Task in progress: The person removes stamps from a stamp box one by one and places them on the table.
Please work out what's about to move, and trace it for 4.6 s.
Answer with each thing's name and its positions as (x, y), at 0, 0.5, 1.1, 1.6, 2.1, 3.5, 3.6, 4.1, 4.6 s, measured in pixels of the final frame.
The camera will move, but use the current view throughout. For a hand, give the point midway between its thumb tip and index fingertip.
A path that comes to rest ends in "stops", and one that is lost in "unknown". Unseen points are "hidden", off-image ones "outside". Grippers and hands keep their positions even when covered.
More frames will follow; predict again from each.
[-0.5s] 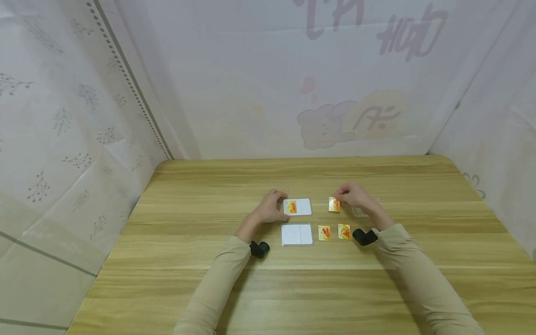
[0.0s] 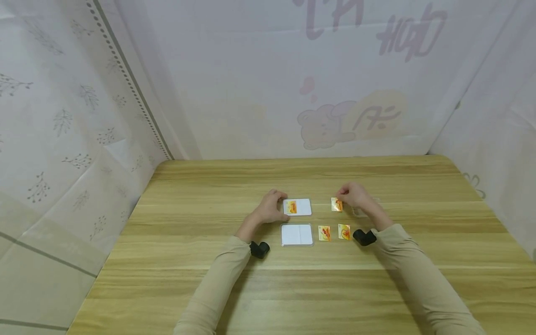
right hand: (333, 198) (333, 199) (333, 199) (321, 196) (310, 198) (288, 205) stops

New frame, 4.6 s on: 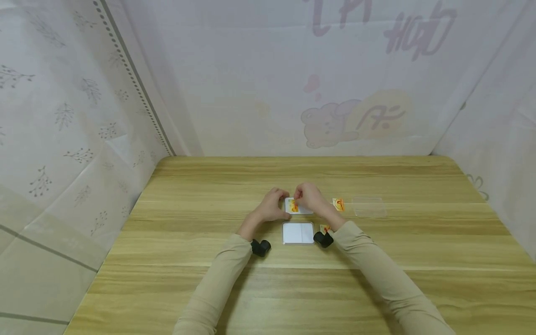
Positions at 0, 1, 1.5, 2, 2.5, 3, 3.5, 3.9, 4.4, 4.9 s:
yellow-orange stamp: (294, 206) (297, 202) (303, 201) (311, 200) (317, 200) (322, 202) stops
left hand: (283, 207) (284, 207) (284, 207) (284, 207) (284, 207) (284, 207) (284, 207) (284, 207) (285, 203) (303, 194)
right hand: (290, 202) (292, 197) (300, 196) (308, 196) (314, 196) (318, 197) (321, 199) (321, 200) (323, 192) (334, 191)

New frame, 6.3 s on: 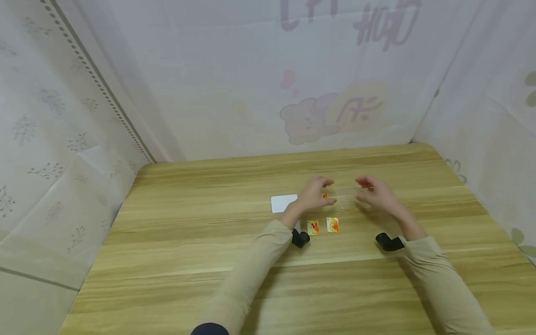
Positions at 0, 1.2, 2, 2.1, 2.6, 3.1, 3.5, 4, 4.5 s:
clear plastic box lid: (353, 198) (353, 198) (353, 195) (354, 194) (356, 190) (359, 185) (360, 181) (358, 179) (352, 178)
left hand: (329, 192) (336, 199) (338, 194) (338, 193) (340, 189) (341, 185) (343, 181) (341, 179) (334, 179)
right hand: (352, 188) (359, 197) (360, 194) (361, 193) (364, 188) (367, 185) (369, 181) (367, 179) (362, 178)

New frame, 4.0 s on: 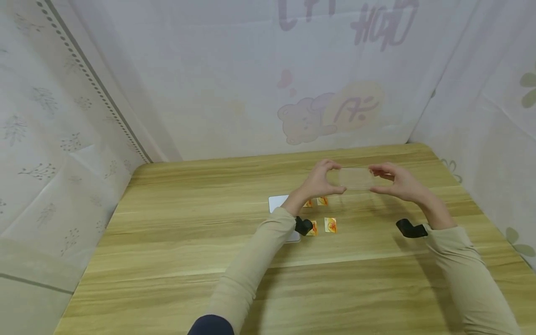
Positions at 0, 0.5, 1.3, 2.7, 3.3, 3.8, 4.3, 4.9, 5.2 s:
clear plastic box lid: (356, 179) (350, 178) (335, 178) (318, 178) (309, 178) (302, 180) (293, 183) (287, 183) (283, 183)
left hand: (338, 179) (332, 179) (319, 179) (300, 179) (292, 180) (284, 182) (275, 184) (268, 186) (266, 187)
right hand: (365, 179) (359, 178) (345, 177) (327, 177) (319, 178) (310, 181) (303, 182) (295, 183) (291, 184)

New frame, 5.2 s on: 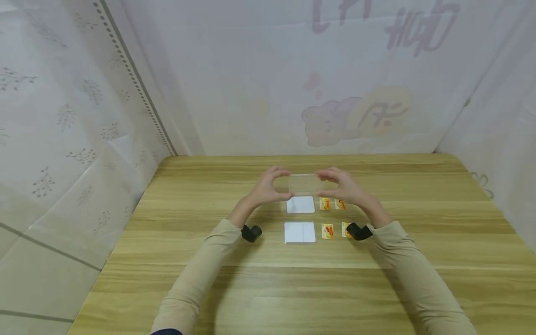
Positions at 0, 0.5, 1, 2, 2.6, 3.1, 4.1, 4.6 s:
clear plastic box lid: (303, 184) (301, 186) (300, 191) (300, 199) (299, 203) (300, 204) (300, 205) hidden
left hand: (285, 186) (283, 188) (282, 192) (281, 199) (281, 202) (281, 205) (282, 207) unknown
right hand: (311, 185) (309, 187) (306, 192) (303, 199) (303, 202) stops

